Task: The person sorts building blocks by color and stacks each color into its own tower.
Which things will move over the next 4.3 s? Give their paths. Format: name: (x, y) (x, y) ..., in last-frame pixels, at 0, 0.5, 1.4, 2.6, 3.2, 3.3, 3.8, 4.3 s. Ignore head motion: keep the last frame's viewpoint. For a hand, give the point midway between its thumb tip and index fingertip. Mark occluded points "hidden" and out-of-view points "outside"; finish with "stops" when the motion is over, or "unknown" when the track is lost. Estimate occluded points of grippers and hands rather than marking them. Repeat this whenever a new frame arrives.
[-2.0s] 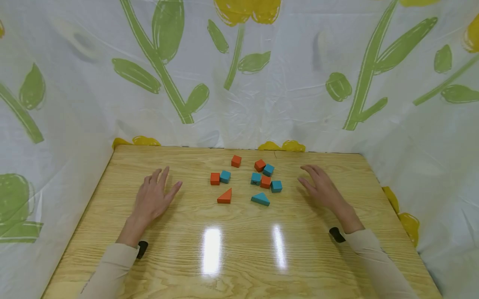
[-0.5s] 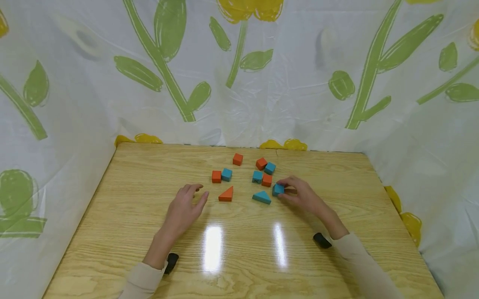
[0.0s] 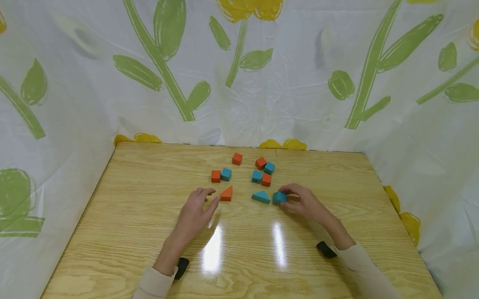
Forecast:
blue cube block: (279, 198) (280, 210) (283, 224) stops
left hand: (216, 198) (229, 205) (259, 217) (285, 228) stops
right hand: (279, 200) (280, 212) (283, 226) (295, 216) (285, 190) (282, 186) (269, 177) (257, 177)

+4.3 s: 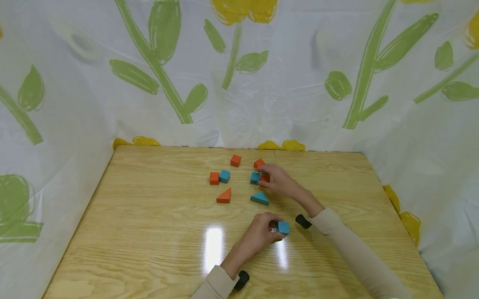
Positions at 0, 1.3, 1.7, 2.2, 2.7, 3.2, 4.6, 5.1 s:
blue cube block: (254, 178) (261, 179) (271, 185) (281, 192) (291, 204) (295, 218) (292, 224) (292, 224)
right hand: (255, 178) (258, 181) (268, 187) (280, 195) (290, 207) (294, 220) (290, 203) (283, 183)

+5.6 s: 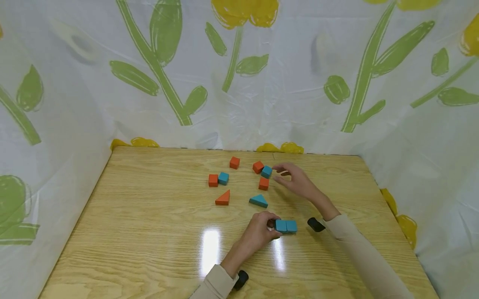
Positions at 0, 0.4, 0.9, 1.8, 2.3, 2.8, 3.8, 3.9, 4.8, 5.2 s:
blue cube block: (266, 172) (267, 172) (270, 171) (284, 184) (288, 197) (289, 212) (283, 222) stops
right hand: (273, 174) (267, 171) (268, 173) (282, 185) (287, 199) (288, 215) (281, 226) (281, 225) (276, 188) (267, 180)

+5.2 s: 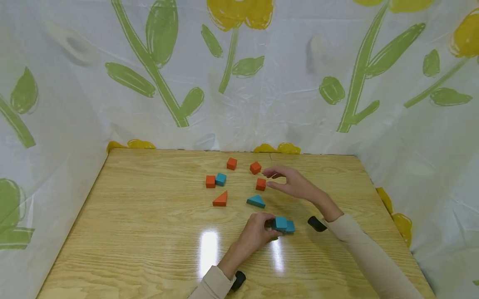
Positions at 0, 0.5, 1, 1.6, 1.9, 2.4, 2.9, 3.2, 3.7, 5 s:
blue cube block: (221, 179) (221, 179) (221, 179) (221, 179) (221, 179) (225, 178) (231, 175) (239, 178) (249, 183) (283, 200)
right hand: (264, 181) (251, 176) (239, 174) (222, 177) (219, 180) (224, 180) (230, 177) (237, 180) (249, 184) (284, 203)

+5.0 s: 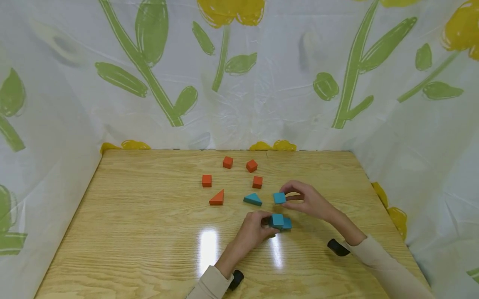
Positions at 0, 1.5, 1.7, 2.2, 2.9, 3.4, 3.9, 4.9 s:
blue cube block: (279, 198) (288, 219) stops
blue triangular block: (253, 199) (253, 199) (253, 199) (253, 199) (253, 199) (252, 199) (258, 195) (276, 196)
right hand: (280, 201) (289, 224) (288, 217) (279, 199) (255, 197) (252, 201) (256, 198) (277, 199)

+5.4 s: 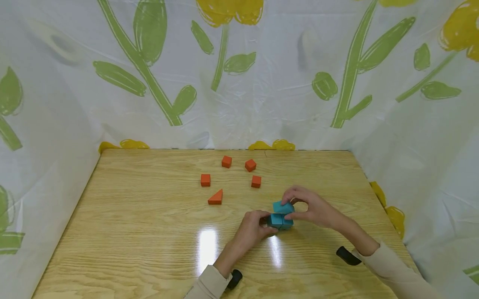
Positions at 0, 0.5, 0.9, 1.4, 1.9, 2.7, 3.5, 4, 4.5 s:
blue triangular block: (283, 208) (282, 217) stops
left hand: (277, 226) (277, 226) (277, 226) (277, 225) (264, 221) (235, 205) (210, 195) (199, 188) (197, 183)
right hand: (283, 213) (282, 223) (281, 224) (280, 221) (277, 210) (259, 196) (232, 190) (220, 186) (211, 181)

